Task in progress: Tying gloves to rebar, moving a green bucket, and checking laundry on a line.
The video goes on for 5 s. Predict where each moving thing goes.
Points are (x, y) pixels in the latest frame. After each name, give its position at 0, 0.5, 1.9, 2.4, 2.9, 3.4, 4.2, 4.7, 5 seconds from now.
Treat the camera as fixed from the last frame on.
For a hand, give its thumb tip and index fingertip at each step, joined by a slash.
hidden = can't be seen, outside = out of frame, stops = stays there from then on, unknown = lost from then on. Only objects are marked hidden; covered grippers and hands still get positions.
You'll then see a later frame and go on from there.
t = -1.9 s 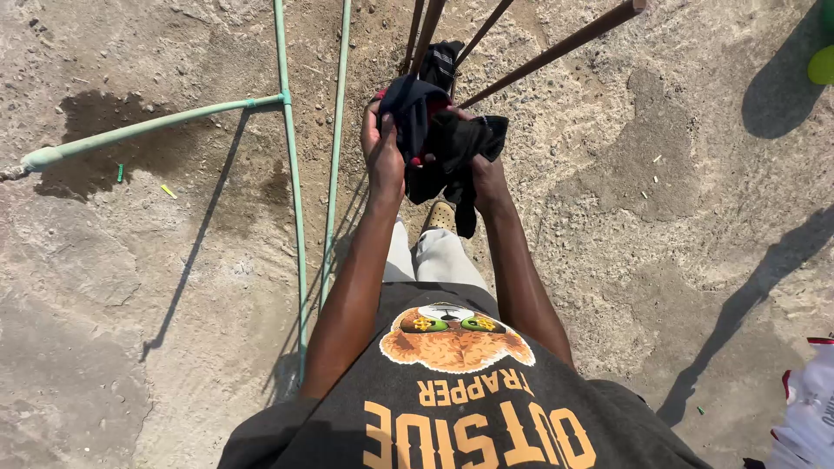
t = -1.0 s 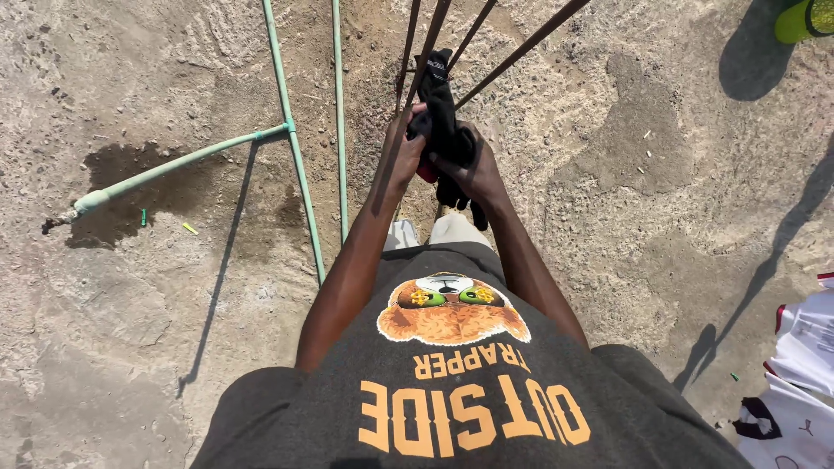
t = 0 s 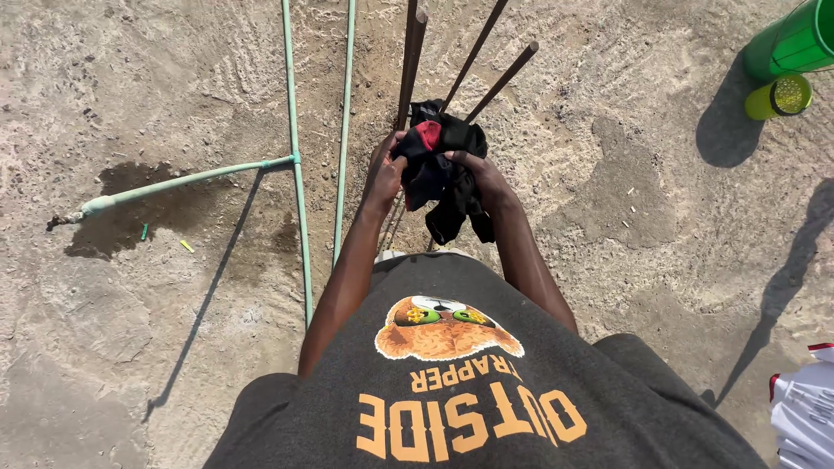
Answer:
navy and red socks: (422, 159) (425, 163) (423, 141) (431, 156) (446, 160) (484, 160) (481, 173) (454, 196) (483, 171)
black socks: (460, 182) (468, 168) (466, 154) (454, 163) (466, 160) (466, 157) (459, 172) (440, 181) (452, 192)
left hand: (408, 159)/(416, 138) (394, 158)/(399, 141) (392, 125)/(384, 127) (428, 136)/(423, 124) (409, 145)/(407, 130) (436, 158)/(434, 119) (444, 166)/(441, 145) (412, 151)/(414, 140) (441, 164)/(439, 157)
right hand: (452, 154)/(445, 160) (456, 154)/(454, 154) (475, 138)/(451, 128) (449, 154)/(443, 148) (458, 147)/(451, 142) (447, 151)/(442, 132) (448, 156)/(450, 149) (418, 182)/(421, 168) (432, 171)/(438, 186)

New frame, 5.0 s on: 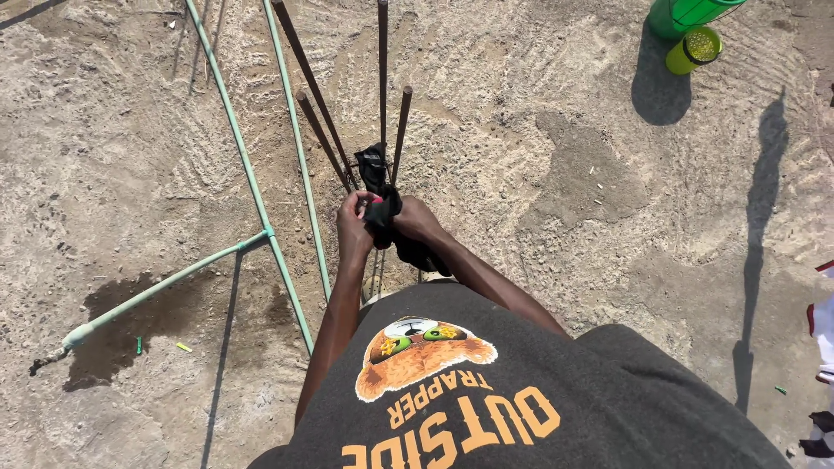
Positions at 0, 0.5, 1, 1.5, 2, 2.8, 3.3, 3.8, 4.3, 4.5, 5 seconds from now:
navy and red socks: (377, 216) (385, 215) (367, 219) (341, 193) (353, 167) stops
black socks: (401, 228) (406, 221) (410, 228) (384, 216) (379, 213) (380, 203) (374, 197) (432, 192) (390, 202) (411, 199) (403, 210)
black socks: hidden hidden hidden hidden hidden hidden hidden (301, 204) (341, 173) (341, 171) (354, 174)
left hand: (382, 207)/(378, 201) (364, 215)/(370, 209) (380, 221)/(377, 216) (350, 257)/(350, 251) (353, 253)/(353, 247) (346, 187)/(349, 181) (307, 173)/(322, 188) (271, 198)/(268, 170) (322, 173)/(316, 170) (321, 176)/(312, 173) (327, 169)/(331, 162)
right hand: (377, 214)/(388, 226) (385, 211)/(386, 204) (401, 220)/(399, 220) (376, 206)/(375, 204) (371, 204)/(371, 203) (386, 181)/(374, 191) (389, 171)/(381, 168) (443, 152)/(417, 157) (360, 214)/(365, 191) (387, 190)/(378, 182) (363, 209)/(361, 200)

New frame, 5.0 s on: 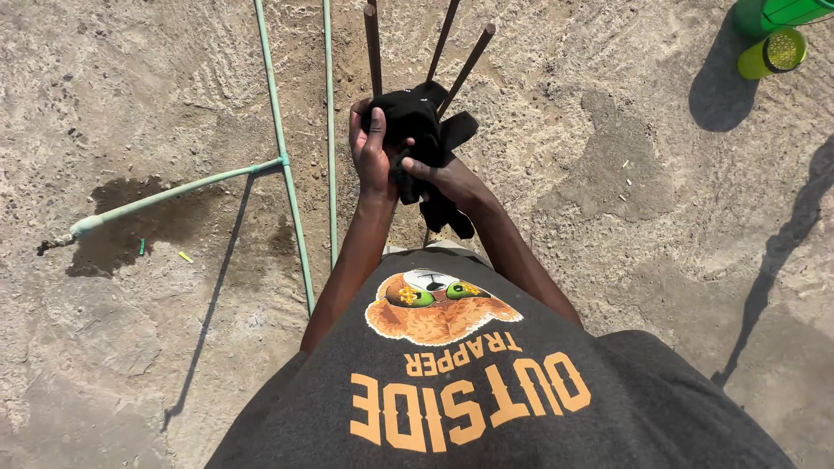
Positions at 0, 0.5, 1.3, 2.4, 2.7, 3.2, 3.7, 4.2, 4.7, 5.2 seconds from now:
black socks: (446, 169) (483, 146) (467, 128) (463, 146) (451, 137) (454, 141) (444, 123) (437, 126) stops
black socks: (401, 120) (330, 118) (444, 178) (398, 169) (408, 169) (411, 171) (412, 185) stops
left hand: (375, 108)/(379, 101) (302, 128)/(281, 115) (463, 167)/(455, 142) (382, 147)/(391, 167) (386, 163)/(400, 177) (409, 157)/(409, 158) (408, 139)/(406, 145) (411, 144)/(400, 142) (395, 140)/(394, 144) (409, 158)/(406, 160)
right hand: (405, 160)/(403, 150) (489, 114)/(474, 106) (505, 117)/(482, 92) (471, 120)/(456, 127) (468, 125)/(433, 111) (440, 141)/(442, 129) (423, 132)/(418, 145) (411, 146)/(414, 147) (405, 151)/(416, 150) (420, 133)/(430, 127)

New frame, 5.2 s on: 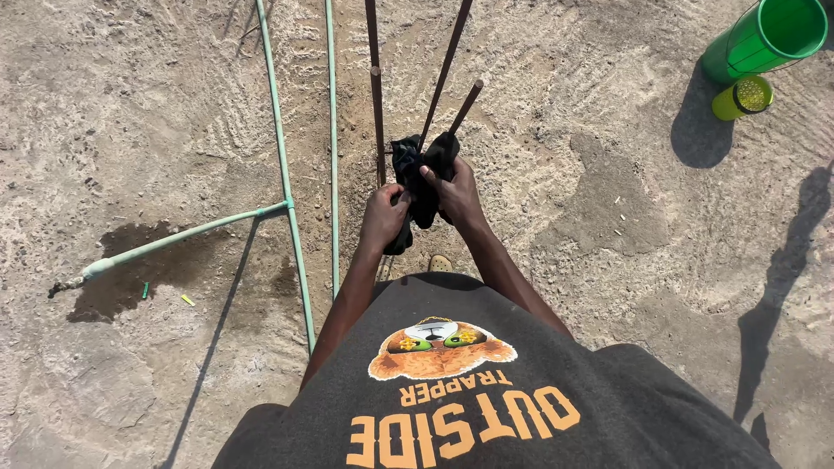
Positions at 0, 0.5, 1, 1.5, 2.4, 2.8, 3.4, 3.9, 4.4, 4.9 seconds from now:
black socks: (438, 167) (445, 159) (454, 177) (471, 170) (445, 199) (450, 189) (468, 152) (407, 228) (399, 236) (404, 243)
black socks: (409, 219) (410, 196) (408, 196) (399, 214) (429, 208) (429, 192) (417, 194) (425, 181) (428, 184) (419, 190)
left hand: (410, 194)/(408, 196) (434, 188)/(420, 150) (413, 180)/(408, 173) (402, 176)/(397, 169) (449, 203)/(423, 176) (445, 204)/(434, 177) (414, 184)/(414, 169) (413, 197)/(401, 190) (409, 204)/(398, 194) (411, 210)/(406, 204)
right hand: (420, 170)/(429, 165) (435, 155)/(434, 153) (450, 160)/(437, 175) (451, 166)/(456, 160) (455, 171)/(432, 174) (453, 170)/(439, 174) (450, 162)/(450, 159) (416, 207)/(413, 187) (426, 199)/(428, 187) (419, 207)/(420, 203)

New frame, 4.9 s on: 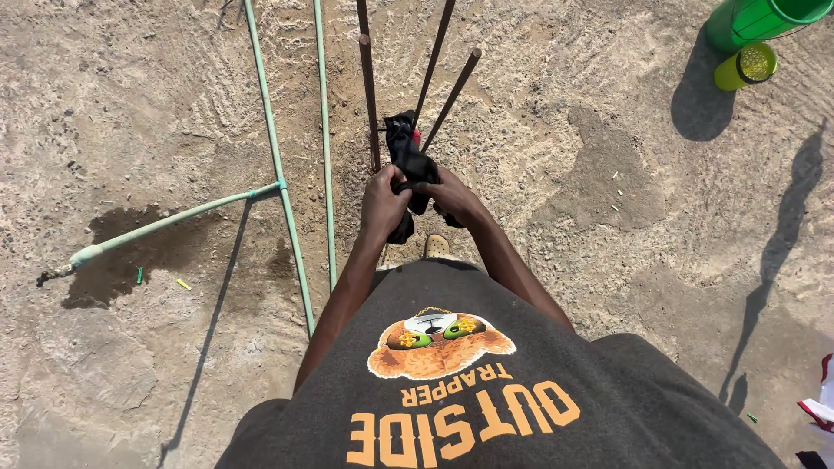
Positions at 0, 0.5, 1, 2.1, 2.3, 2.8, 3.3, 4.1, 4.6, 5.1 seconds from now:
black socks: (401, 227) (388, 231) (379, 218) (409, 140) (409, 153) (419, 160) (417, 171) (431, 192) (422, 175) (394, 203)
black socks: (417, 172) (401, 178) (400, 141) stops
left hand: (408, 192)/(403, 186) (377, 207)/(387, 201) (361, 215)/(374, 208) (382, 143)/(391, 150) (386, 163)/(387, 157) (408, 177)/(398, 155) (398, 184)/(395, 158) (421, 198)/(425, 167) (388, 186)/(390, 177) (367, 182)/(374, 177)
right hand: (416, 189)/(417, 184) (402, 199)/(406, 190) (388, 205)/(381, 194) (401, 152)/(405, 154) (410, 172)/(412, 173) (404, 173)/(407, 176) (409, 180)/(409, 178) (435, 167)/(427, 166) (406, 191)/(412, 184) (394, 184)/(386, 190)

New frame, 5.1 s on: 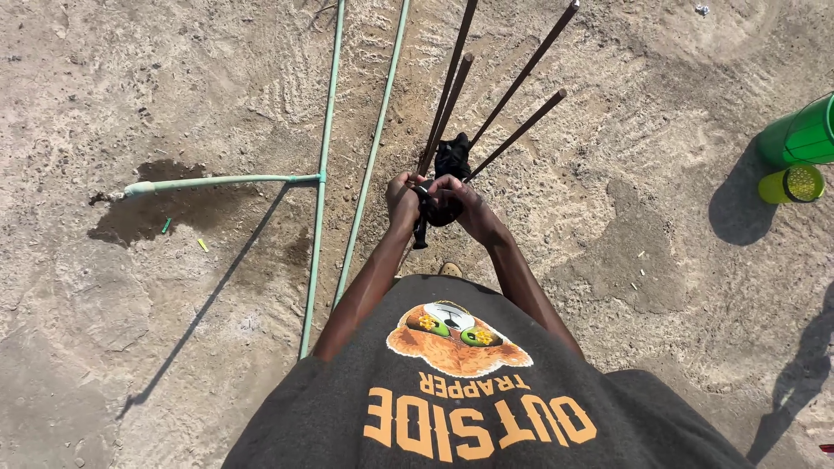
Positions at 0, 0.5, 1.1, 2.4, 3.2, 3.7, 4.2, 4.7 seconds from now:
black socks: (437, 208) (441, 225) (458, 217) (435, 199) (447, 200) (446, 200) (447, 159) (437, 150)
left hand: (414, 184)/(422, 182) (426, 189)/(432, 184) (473, 222)/(466, 181) (444, 205)/(448, 188) (452, 196)/(451, 189) (439, 221)/(444, 220) (423, 228)/(428, 229) (408, 227)/(425, 222)
right hand: (447, 187)/(435, 193) (430, 209)/(439, 193) (460, 195)/(459, 188) (443, 212)/(435, 194) (446, 202)/(440, 183) (447, 203)/(447, 181) (436, 182)/(442, 160) (424, 216)/(419, 216)

